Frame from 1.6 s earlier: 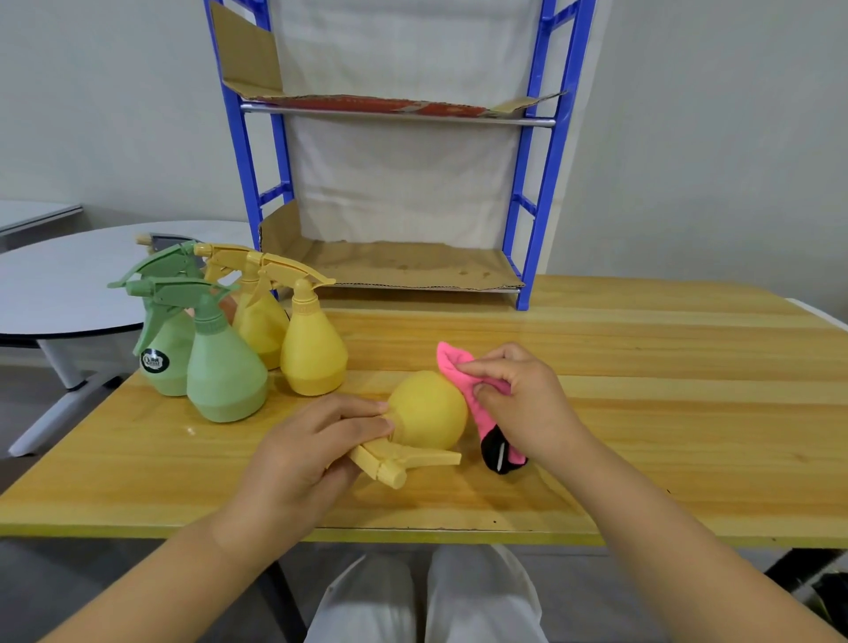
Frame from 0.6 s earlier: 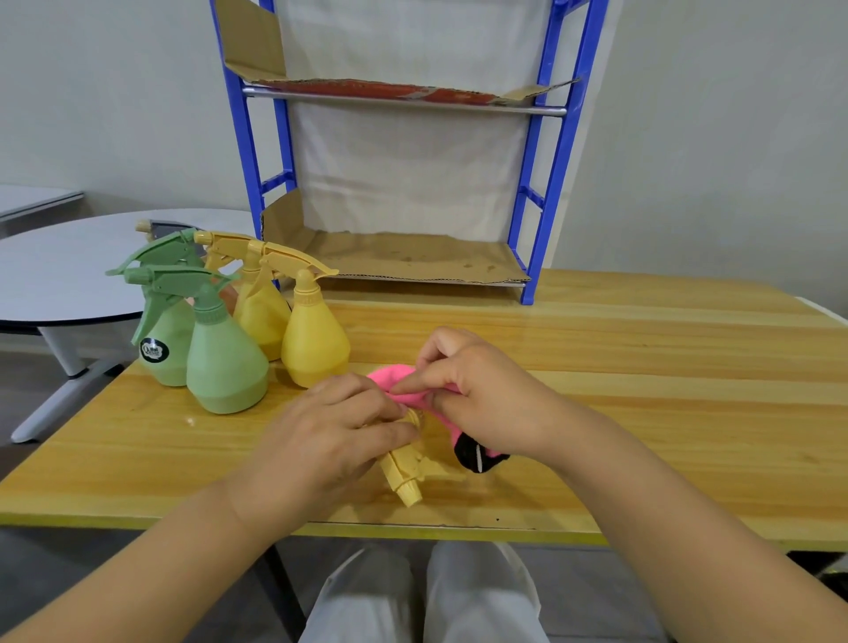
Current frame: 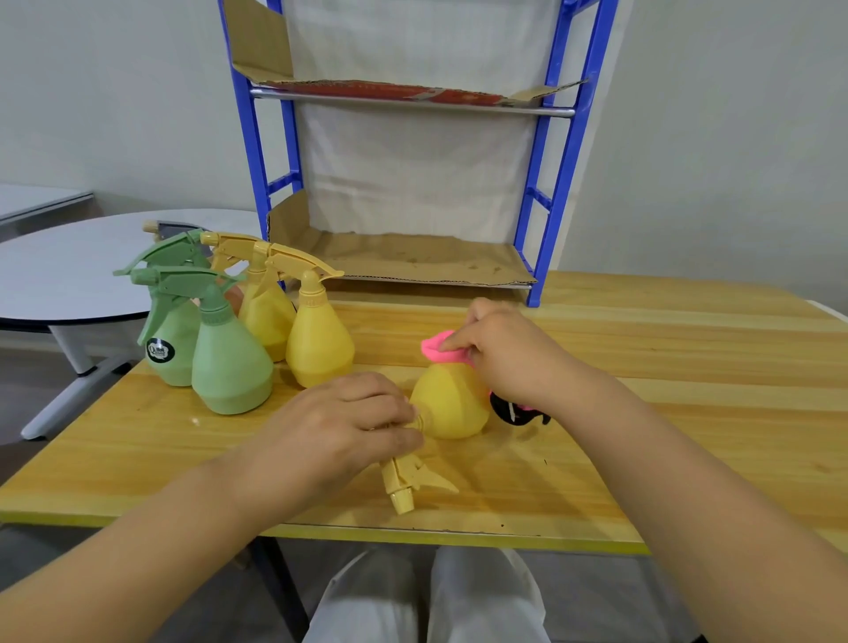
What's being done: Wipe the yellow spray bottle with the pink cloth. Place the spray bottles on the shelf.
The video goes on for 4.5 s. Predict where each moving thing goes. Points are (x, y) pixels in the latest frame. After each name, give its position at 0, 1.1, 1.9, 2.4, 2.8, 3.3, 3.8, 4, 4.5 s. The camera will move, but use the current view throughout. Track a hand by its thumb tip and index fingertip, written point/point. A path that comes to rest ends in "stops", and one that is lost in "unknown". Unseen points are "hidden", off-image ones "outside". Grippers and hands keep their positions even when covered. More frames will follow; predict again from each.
pink cloth with black edge: (469, 363) (531, 394) (556, 390) (493, 353) (496, 411) (632, 412) (618, 337) (653, 338) (784, 410)
yellow spray bottle: (440, 411) (429, 364) (465, 372) (468, 374) (474, 365) (409, 331) (404, 323) stops
left hand: (402, 433)/(417, 439) (443, 321)/(440, 233) (467, 301)/(477, 285) (485, 295)/(486, 294) (488, 289)/(476, 295) (425, 266)/(410, 272) (589, 321)/(566, 320) (618, 331)/(621, 326) (701, 377)/(698, 382)
right hand: (452, 349)/(427, 345) (530, 365)/(501, 349) (555, 368)/(533, 343) (497, 365)/(468, 332) (511, 425)/(470, 412) (605, 397)/(595, 367) (585, 350)/(590, 293) (604, 366)/(637, 286) (761, 384)/(755, 381)

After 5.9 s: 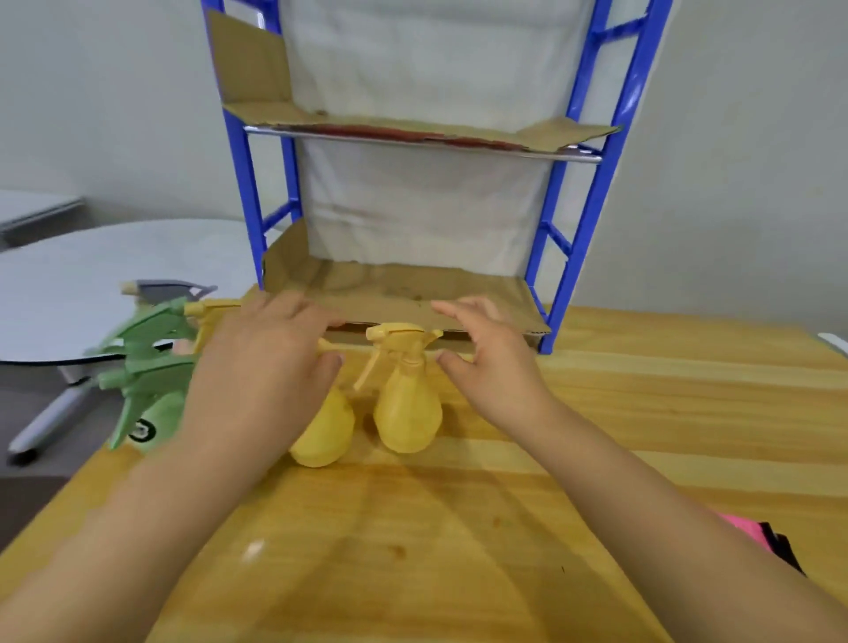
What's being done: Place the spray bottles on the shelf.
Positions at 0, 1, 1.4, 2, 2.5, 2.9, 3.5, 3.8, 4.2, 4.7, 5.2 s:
yellow spray bottle: (408, 398) (416, 260) (410, 261) (409, 262) stops
yellow spray bottle: (322, 418) (346, 254) (353, 262) (340, 252) stops
yellow spray bottle: (212, 322) (212, 322) (212, 322) (212, 322) (212, 322) (239, 362) (362, 306) (469, 276) (487, 270) (487, 261) (487, 261)
left hand: (334, 356)/(336, 321) (281, 212)/(309, 213) (296, 214)/(327, 206) (304, 195)/(325, 191) (275, 215)/(285, 207) (164, 281)/(175, 282) (251, 294)/(251, 275) (365, 295)/(355, 289) (386, 294)/(376, 287) (347, 302)/(346, 279) (36, 337)/(45, 301)
right hand: (436, 354)/(430, 305) (413, 219)/(427, 218) (405, 216)/(422, 216) (409, 228)/(427, 206) (335, 241)/(335, 239) (212, 330)/(222, 285) (365, 252)/(364, 244) (476, 231)/(470, 209) (500, 241)/(493, 219) (495, 276)/(497, 224) (227, 427)/(229, 354)

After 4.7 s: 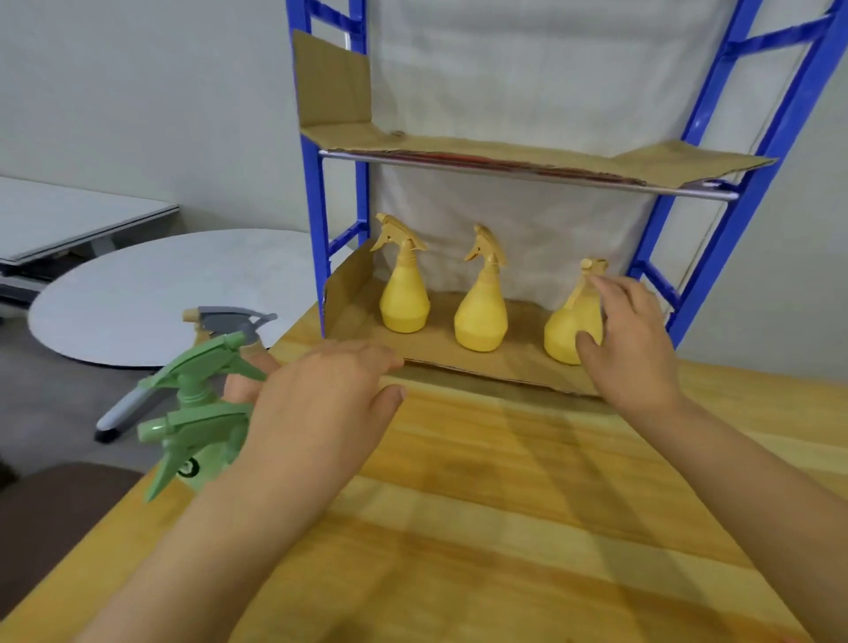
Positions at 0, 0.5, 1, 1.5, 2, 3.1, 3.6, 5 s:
green spray bottle: (225, 440) (225, 440) (223, 510) (406, 290) (490, 64) (497, 94) stops
green spray bottle with black label: (199, 422) (199, 422) (195, 446) (282, 278) (395, 49) (400, 78) stops
pink spray bottle with gray nozzle: (248, 371) (248, 371) (248, 371) (248, 371) (248, 371) (248, 371) (248, 371) (615, 83)
left hand: (409, 368)/(409, 337) (61, 405)/(83, 356) (176, 403)/(162, 394) (238, 193)/(223, 182) outside (343, 44)/(357, 15) (166, 284)/(182, 283) outside
right hand: (583, 335)/(591, 274) (261, 498)/(274, 410) (206, 476)/(216, 442) (372, 247)/(391, 235) (468, 3)/outside (490, 86)/(512, 44) (295, 250)/(285, 227) (726, 316)/(723, 305)

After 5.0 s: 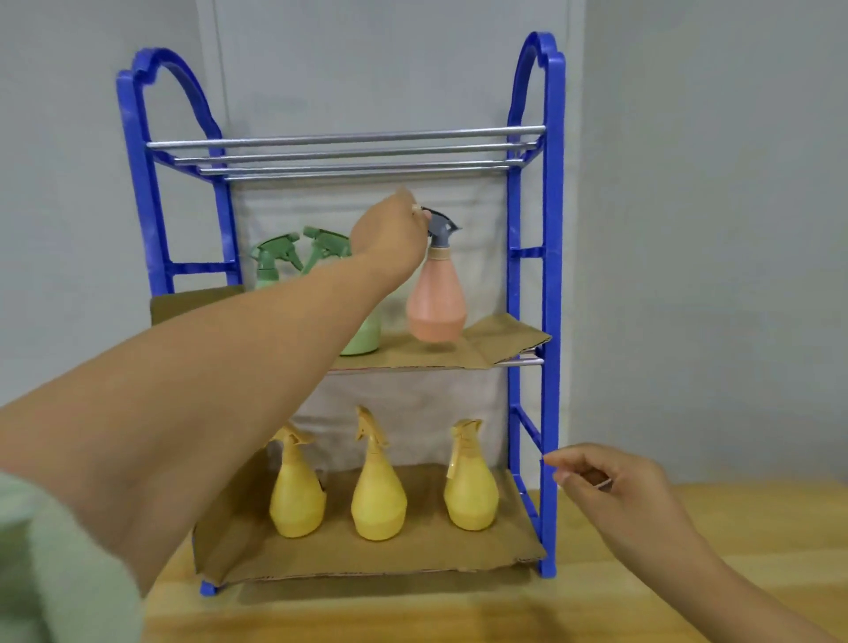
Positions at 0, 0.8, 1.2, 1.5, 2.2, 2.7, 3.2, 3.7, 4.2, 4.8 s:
yellow spray bottle: (378, 487) (378, 487) (378, 487) (367, 482) (376, 470) (379, 469) (375, 471) (374, 472) (381, 473) (381, 473)
yellow spray bottle: (297, 488) (297, 488) (297, 488) (299, 481) (305, 485) (309, 473) (304, 476) (300, 473) stops
yellow spray bottle: (470, 483) (470, 483) (470, 483) (470, 483) (470, 483) (470, 483) (470, 483) (470, 483) (470, 483) (452, 465)
left hand: (412, 209)/(409, 220) (357, 276)/(353, 240) (251, 523)/(256, 486) (277, 495)/(269, 470) (291, 446)/(285, 439) (296, 438)/(288, 432) (296, 446)/(288, 436) (293, 450)/(292, 451) (295, 454)/(294, 454) (304, 454)/(284, 436)
right hand: (556, 472)/(543, 468) (472, 488)/(456, 482) (344, 497)/(327, 482) (357, 446)/(362, 402) (372, 412)/(385, 423) (371, 411)/(384, 419) (365, 414)/(379, 421) (365, 419)/(377, 424) (461, 411)/(431, 408) (456, 414)/(464, 408)

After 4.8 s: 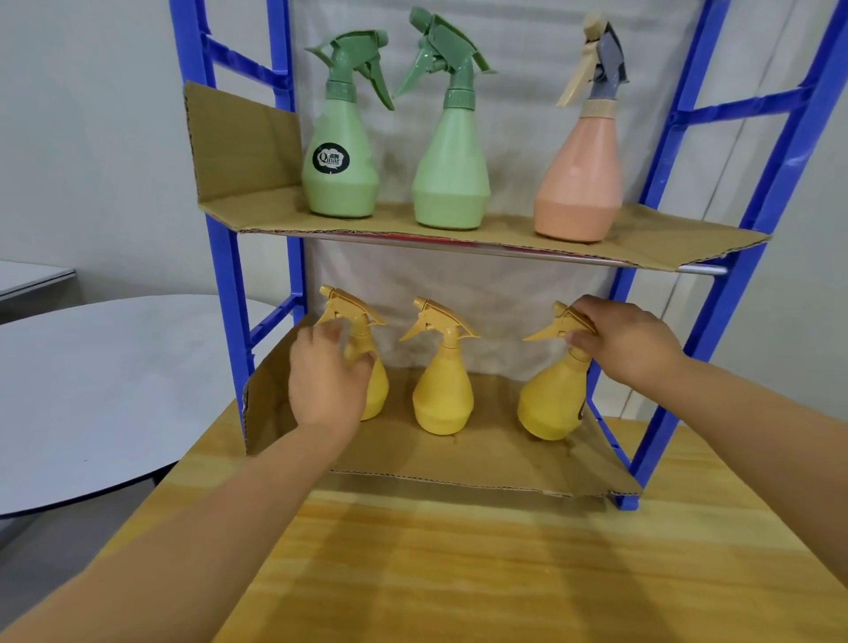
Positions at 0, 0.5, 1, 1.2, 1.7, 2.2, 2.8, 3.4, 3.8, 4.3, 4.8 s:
yellow spray bottle: (555, 386) (547, 392) (555, 390) (556, 389) (558, 388) (565, 371) stops
left hand: (369, 347)/(345, 322) (444, 425)/(412, 388) (453, 416)/(425, 392) (459, 414)/(429, 391) (470, 412)/(432, 375) (414, 407)/(387, 365) (362, 391)/(334, 353) (354, 373)/(331, 336) (403, 259)/(418, 207) (467, 128)/(447, 117) (459, 133)/(454, 145)
right hand: (566, 326)/(573, 320) (552, 337)/(552, 325) (559, 333)/(556, 320) (562, 333)/(558, 316) (559, 333)/(556, 307) (504, 336)/(492, 304) (364, 302)/(369, 310) (377, 325)/(371, 307) (501, 182)/(486, 192) (616, 70)/(604, 42) (609, 69)/(607, 67)

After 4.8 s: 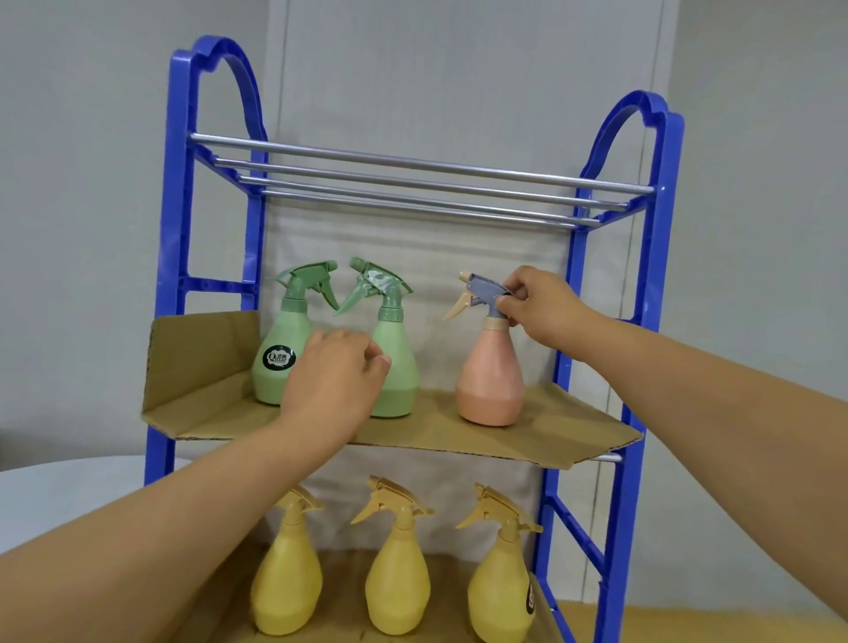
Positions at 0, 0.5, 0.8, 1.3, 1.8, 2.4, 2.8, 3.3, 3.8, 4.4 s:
green spray bottle: (392, 355) (392, 355) (392, 355) (392, 355) (401, 355) (402, 355) (407, 357) (411, 355) (404, 368) (404, 368)
left hand: (382, 347)/(380, 352) (378, 348)/(378, 349) (377, 346)/(379, 348) (324, 344)/(328, 341) (325, 361)/(328, 333) (412, 390)/(369, 358) (426, 393)/(385, 359) (424, 386)/(383, 352) (229, 300)/(245, 278) (195, 331)/(215, 315)
right hand: (498, 298)/(498, 295) (510, 298)/(505, 291) (510, 297)/(504, 288) (417, 274)/(409, 244) (381, 275)/(375, 272) (447, 254)/(438, 243) (554, 266)/(532, 262) (516, 262)/(502, 253) (301, 282)/(301, 244) (260, 265)/(294, 269)

